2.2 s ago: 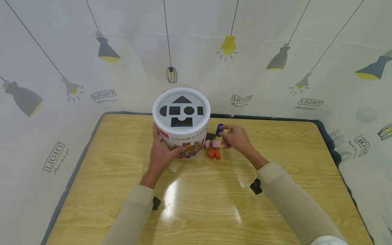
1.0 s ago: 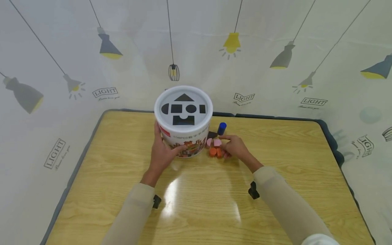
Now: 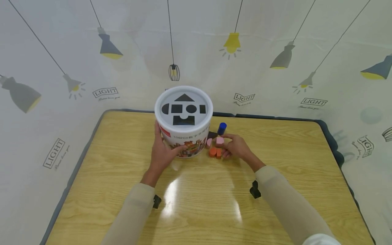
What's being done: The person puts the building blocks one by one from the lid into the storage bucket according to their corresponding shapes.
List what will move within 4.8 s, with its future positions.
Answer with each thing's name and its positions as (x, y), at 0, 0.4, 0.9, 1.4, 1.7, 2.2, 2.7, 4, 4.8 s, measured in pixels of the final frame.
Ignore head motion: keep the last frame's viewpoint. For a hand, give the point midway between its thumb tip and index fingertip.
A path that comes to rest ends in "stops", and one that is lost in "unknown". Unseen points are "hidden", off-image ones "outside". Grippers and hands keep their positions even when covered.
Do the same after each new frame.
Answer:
pink cube block: (220, 141) (221, 140) (219, 140) (213, 142) (209, 143) (204, 145) (196, 150) (192, 140) (190, 128)
right hand: (219, 139) (221, 139) (219, 139) (214, 141) (211, 142) (205, 144) (198, 147) (194, 140) (192, 129)

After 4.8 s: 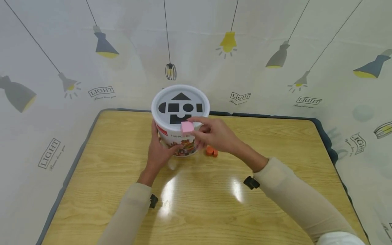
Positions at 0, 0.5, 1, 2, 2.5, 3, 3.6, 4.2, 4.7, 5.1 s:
pink cube block: (187, 127) (184, 122) (182, 118) (177, 106) (175, 103) hidden hidden hidden hidden hidden
right hand: (189, 128) (186, 123) (185, 118) (178, 107) (178, 104) (179, 103) (194, 101) (206, 105) (214, 111) (216, 121)

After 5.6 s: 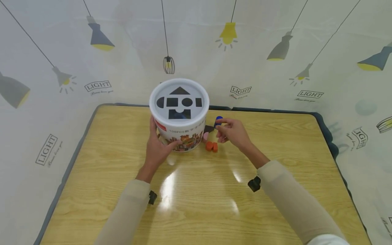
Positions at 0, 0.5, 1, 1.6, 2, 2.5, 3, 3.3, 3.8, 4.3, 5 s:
orange rectangular block: (215, 147) (215, 147) (215, 147) (215, 147) (215, 146) (216, 145) (217, 141) (217, 140) (214, 139) stops
right hand: (216, 124) (215, 131) (214, 137) (213, 142) (213, 144) (214, 143) (216, 139) (215, 139) (212, 138) stops

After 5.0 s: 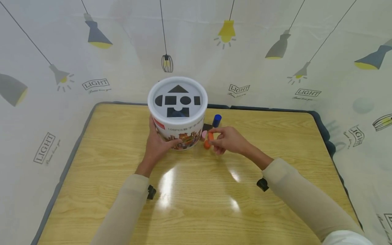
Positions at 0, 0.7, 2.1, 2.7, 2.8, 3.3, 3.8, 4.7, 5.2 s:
orange rectangular block: (211, 137) (207, 136) (207, 105) (209, 95) (208, 95) (203, 94) (198, 96) hidden hidden
right hand: (209, 136) (204, 136) (204, 107) (205, 97) (204, 97) (200, 97) (195, 97) (198, 99) (208, 94)

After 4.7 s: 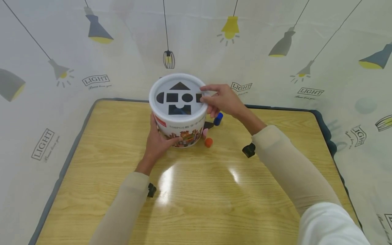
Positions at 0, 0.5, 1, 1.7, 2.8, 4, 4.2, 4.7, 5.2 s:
blue cylinder block: (218, 119) (218, 119) (218, 119) (218, 119) (218, 118) (221, 113) (221, 110) (219, 106) (214, 101)
right hand: (200, 96) (210, 92) (217, 99) (219, 107) (216, 115) (219, 111) (218, 109) (216, 105) (211, 101)

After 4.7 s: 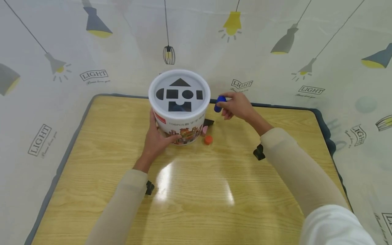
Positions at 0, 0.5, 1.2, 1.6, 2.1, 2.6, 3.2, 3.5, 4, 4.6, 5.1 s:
blue cylinder block: (220, 103) (215, 99) (216, 89) (216, 86) (216, 87) (215, 84) (205, 86) (200, 87) (197, 88) (189, 89) hidden
right hand: (216, 103) (212, 98) (213, 88) (212, 85) (211, 86) (211, 83) (201, 84) (197, 85) (193, 86) (186, 87) (191, 87)

